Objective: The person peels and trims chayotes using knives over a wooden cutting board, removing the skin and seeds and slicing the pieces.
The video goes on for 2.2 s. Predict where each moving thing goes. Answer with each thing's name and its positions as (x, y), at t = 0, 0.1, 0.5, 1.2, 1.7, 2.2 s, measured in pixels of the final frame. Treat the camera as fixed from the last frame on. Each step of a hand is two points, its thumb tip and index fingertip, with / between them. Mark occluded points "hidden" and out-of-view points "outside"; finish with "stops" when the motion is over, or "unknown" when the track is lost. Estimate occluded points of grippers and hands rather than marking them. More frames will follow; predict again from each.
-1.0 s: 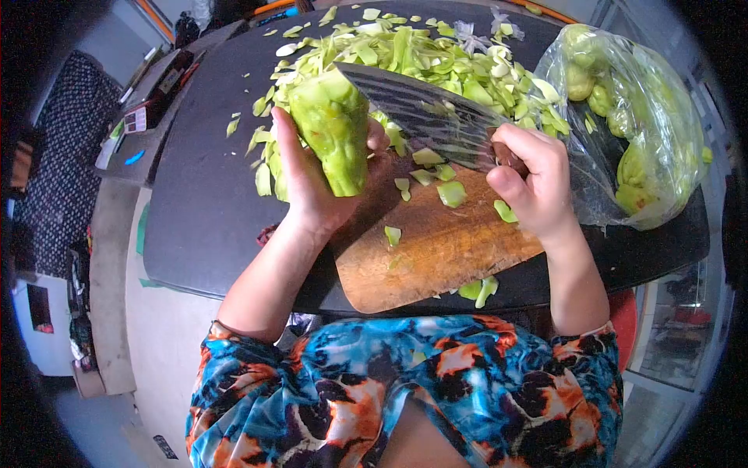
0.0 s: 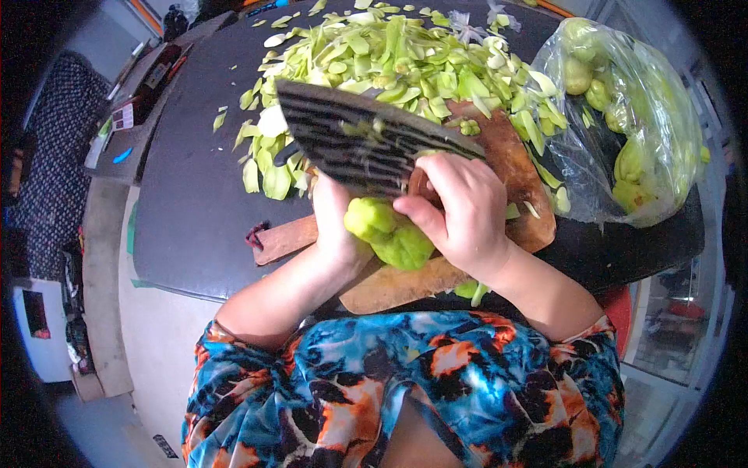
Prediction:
peeled green chayote: (389, 232) (393, 211) (468, 233) (358, 118) (345, 139) (341, 126)
large cleaver with striped blade: (368, 143) (386, 114) (467, 62) (436, 75) (398, 128) (367, 213)
left hand: (329, 147)/(380, 135) (307, 128)/(361, 112) (468, 288)/(477, 189) (315, 108)/(378, 107) (307, 107)/(362, 101) (295, 107)/(356, 100)
right hand: (389, 204)/(425, 184) (395, 169)/(427, 156) (479, 105)/(489, 111) (480, 138)/(481, 135) (448, 179)/(465, 162) (411, 262)/(434, 212)

